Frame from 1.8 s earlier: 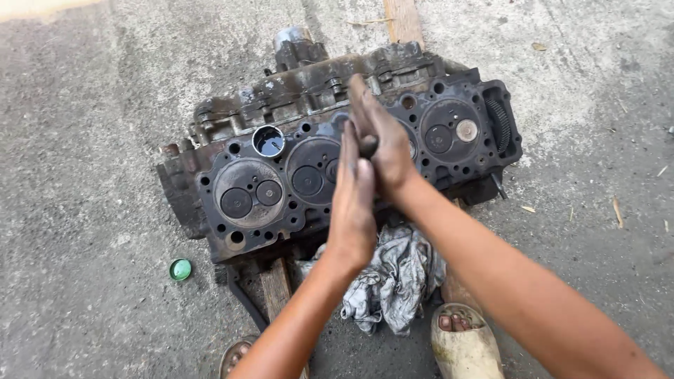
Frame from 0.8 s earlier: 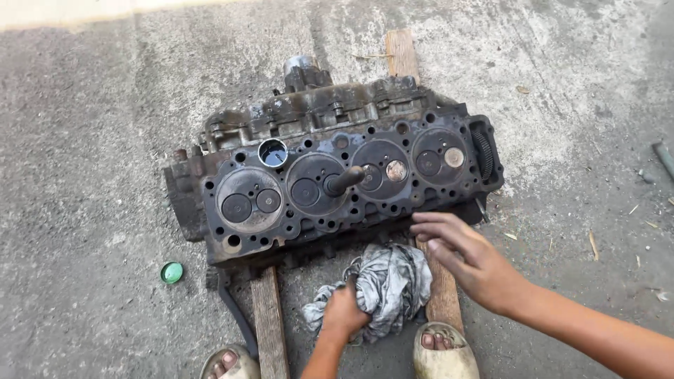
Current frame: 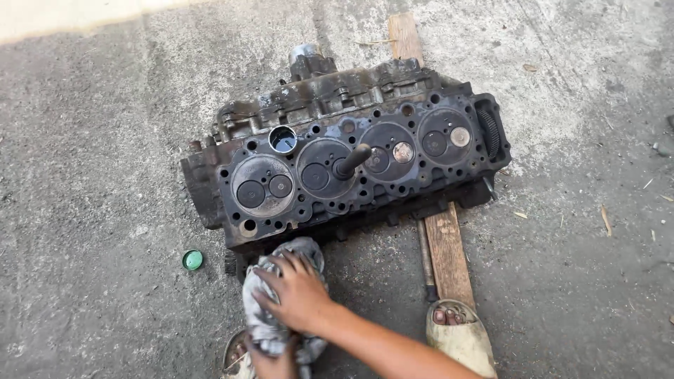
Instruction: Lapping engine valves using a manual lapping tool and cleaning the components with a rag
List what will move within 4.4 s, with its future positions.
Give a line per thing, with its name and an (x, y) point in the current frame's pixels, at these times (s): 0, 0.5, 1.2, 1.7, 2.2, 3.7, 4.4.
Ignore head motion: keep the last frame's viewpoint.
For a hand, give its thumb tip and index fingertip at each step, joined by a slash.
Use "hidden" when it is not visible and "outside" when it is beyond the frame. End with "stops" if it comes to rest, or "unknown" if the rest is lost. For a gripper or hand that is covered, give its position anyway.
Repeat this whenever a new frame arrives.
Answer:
dirty grey-white rag: (276, 300) (258, 312) (278, 300) (267, 308) stops
suction-cup valve lapping stick: (353, 160) (353, 160) (353, 160) (342, 153) hidden hidden (326, 144)
left hand: (299, 336)/(259, 325) (255, 346)/(231, 339) (262, 325)/(258, 330) (340, 156)/(330, 126) (317, 122)/(314, 98) (314, 106)/(312, 89) (300, 102)/(291, 81)
right hand: (253, 292)/(256, 269) (301, 295)/(298, 276) (372, 237)/(380, 230) (350, 126)/(329, 99) (305, 115)/(303, 80) (336, 136)/(323, 111) (329, 152)/(329, 114)

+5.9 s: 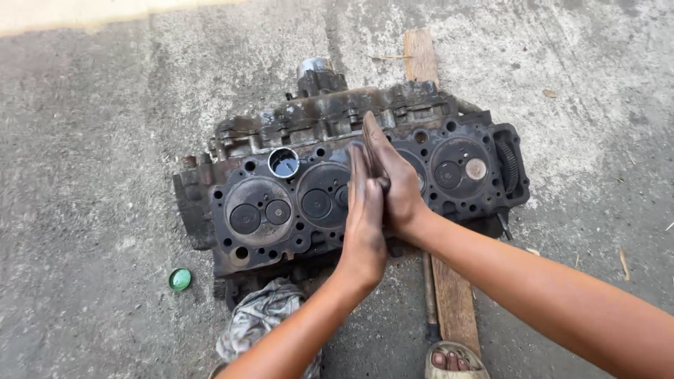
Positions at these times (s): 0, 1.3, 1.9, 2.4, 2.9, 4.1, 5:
dirty grey-white rag: (258, 319) (258, 319) (258, 319) (258, 319) (258, 319) outside (421, 328)
suction-cup valve lapping stick: (381, 184) (336, 205) (377, 170) (414, 182) (351, 274) (297, 219) (336, 227)
long-stemmed engine valve: hidden hidden (328, 197) (336, 173) (345, 156) (291, 152) (336, 165)
left hand: (376, 176)/(356, 146) (300, 344)/(302, 307) (304, 338)/(306, 303) (305, 331)/(305, 297) (357, 243)/(360, 216) (308, 220)/(316, 205) (343, 230)/(350, 212)
right hand: (378, 143)/(368, 113) (372, 201)/(381, 211) (366, 185)/(375, 180) (430, 187)/(428, 190) (368, 249)/(344, 261) (498, 280)/(518, 264) (373, 238)/(373, 206)

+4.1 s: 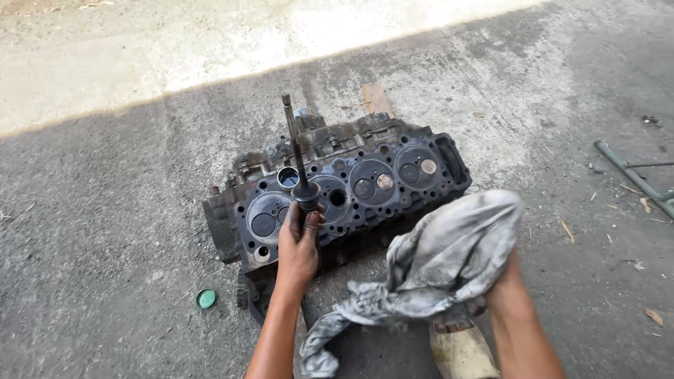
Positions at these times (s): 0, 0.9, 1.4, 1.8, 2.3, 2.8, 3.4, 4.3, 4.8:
dirty grey-white rag: (448, 258) (402, 228) (353, 204) (358, 209) (373, 205) (395, 212) (374, 220) (389, 217) (389, 215)
suction-cup valve lapping stick: (306, 214) (337, 215) hidden hidden hidden hidden hidden (355, 243) (347, 230)
long-stemmed engine valve: (298, 163) (331, 168) (355, 165) (353, 177) (370, 185) (350, 178) (358, 181) (366, 185) (353, 166)
left hand: (315, 212)/(319, 202) (342, 215)/(345, 203) (356, 230)/(338, 200) (355, 227)/(352, 201) (360, 226)/(367, 208) (342, 218)/(360, 219) (354, 229)/(363, 211) (344, 227)/(365, 232) (335, 215)/(353, 210)
right hand: (454, 217)/(460, 197) (364, 199)/(361, 180) (335, 207)/(333, 195) (356, 216)/(348, 214) (368, 203)/(361, 200) (396, 210)/(388, 206) (370, 224)/(363, 219) (382, 213)/(375, 203) (385, 218)/(379, 208)

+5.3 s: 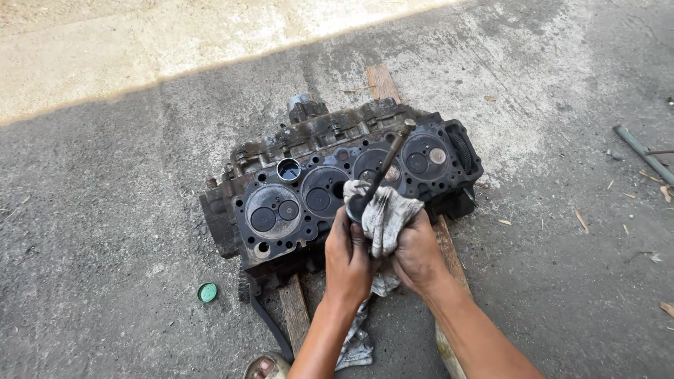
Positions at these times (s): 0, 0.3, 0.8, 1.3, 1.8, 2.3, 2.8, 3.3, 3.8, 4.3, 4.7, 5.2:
dirty grey-white rag: (388, 219) (394, 222) (400, 224) (406, 228) (408, 228) (418, 227) (405, 235) (419, 243) (418, 238) (403, 246) (398, 227) (399, 228)
suction-cup valve lapping stick: (354, 236) (354, 241) (354, 250) (354, 265) (359, 238) (371, 241) (370, 247) (369, 253) (361, 297) (356, 264) (359, 226) (356, 223)
long-stemmed engine valve: (378, 177) (380, 182) (382, 189) (364, 180) (376, 174) (394, 181) (402, 184) (407, 197) (416, 216) (357, 186) (374, 167) (362, 167)
left hand: (359, 227)/(368, 207) (351, 221)/(376, 211) (346, 222)/(373, 236) (339, 224)/(367, 226) (340, 210)/(371, 214) (377, 235)/(387, 231) (379, 238)/(375, 213) (376, 244)/(388, 242) (375, 261)/(387, 270) (344, 222)/(371, 231) (358, 197)/(372, 203) (352, 185)/(373, 204)
right hand: (378, 222)/(372, 210) (383, 224)/(379, 212) (386, 225)/(382, 210) (399, 208)/(392, 201) (400, 214)/(393, 208) (407, 221)/(399, 216) (391, 238)/(384, 233) (397, 247)/(389, 242) (403, 244)/(397, 240) (395, 250)/(390, 246) (383, 241)/(379, 238) (401, 224)/(398, 221)

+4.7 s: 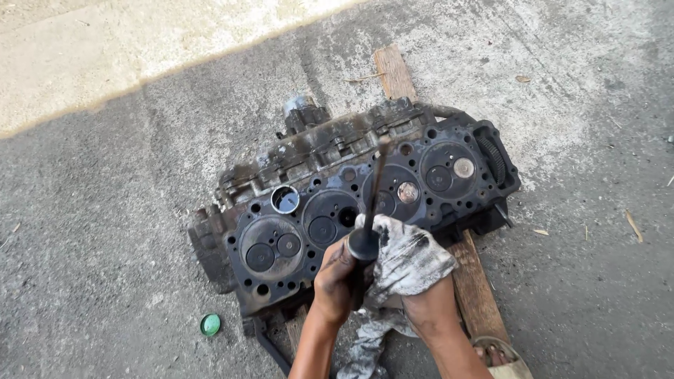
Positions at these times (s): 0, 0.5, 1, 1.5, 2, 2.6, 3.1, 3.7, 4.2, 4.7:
dirty grey-white rag: (405, 261) (408, 258) (407, 265) (375, 263) (371, 262) (378, 267) (383, 270) (379, 270) (379, 276) (377, 279)
suction-cup valve lapping stick: (359, 279) (355, 276) (297, 289) (285, 318) (285, 325) (284, 320) (280, 317) (281, 316) (276, 317) (273, 329)
long-stemmed engine valve: (372, 207) (358, 207) (277, 169) (244, 212) (252, 209) (248, 206) (245, 204) (243, 198) (249, 197) (229, 204)
left hand: (355, 246)/(373, 250) (349, 231)/(374, 251) (310, 256)/(307, 224) (295, 291)/(291, 265) (299, 300)/(291, 263) (300, 296)/(292, 259) (298, 294)/(288, 258) (297, 289)/(290, 258) (295, 294)/(287, 262) (289, 299)/(279, 261)
right hand: (389, 279)/(385, 273) (409, 254)/(406, 249) (410, 252)/(408, 246) (341, 247)/(344, 243) (347, 245)/(351, 240) (353, 206)/(359, 202) (362, 218)/(370, 219) (364, 217)/(370, 218) (355, 231)/(360, 232) (353, 225)/(357, 219)

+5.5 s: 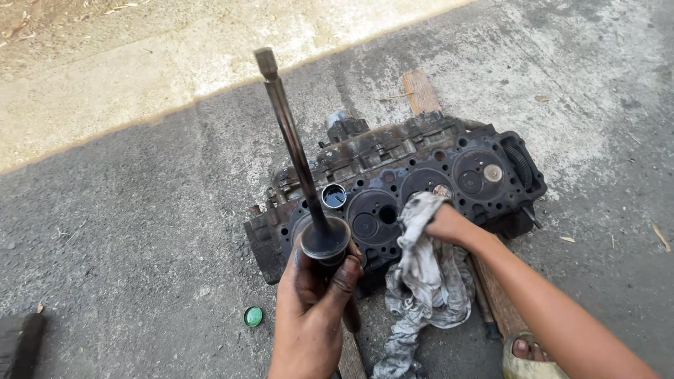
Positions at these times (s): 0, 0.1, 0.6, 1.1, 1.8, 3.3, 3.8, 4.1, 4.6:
dirty grey-white rag: (427, 268) (430, 262) (407, 276) (414, 281) (422, 279) (412, 279) (427, 269) (428, 268) (429, 282)
suction-cup valve lapping stick: (341, 295) (340, 295) (342, 295) (338, 296) (338, 299) (338, 298) (343, 283) (345, 286) (357, 278)
long-stemmed engine valve: (302, 171) (302, 172) (310, 169) (298, 167) (300, 171) (309, 178) (316, 163) (320, 156) (344, 170)
left hand: (358, 268)/(349, 235) (356, 269)/(350, 240) (357, 265)/(352, 237) (353, 268)/(345, 238) (353, 266)/(346, 237) (355, 273)/(345, 241) (357, 258)/(349, 227) (361, 257)/(352, 227) (378, 263)/(370, 230)
right hand: (431, 222)/(428, 217) (437, 226)/(435, 222) (390, 247)/(396, 245) (413, 241)/(415, 238) (413, 232)/(416, 230) (377, 243)/(382, 244) (387, 225)/(388, 228) (377, 223)/(381, 217) (419, 236)/(422, 233)

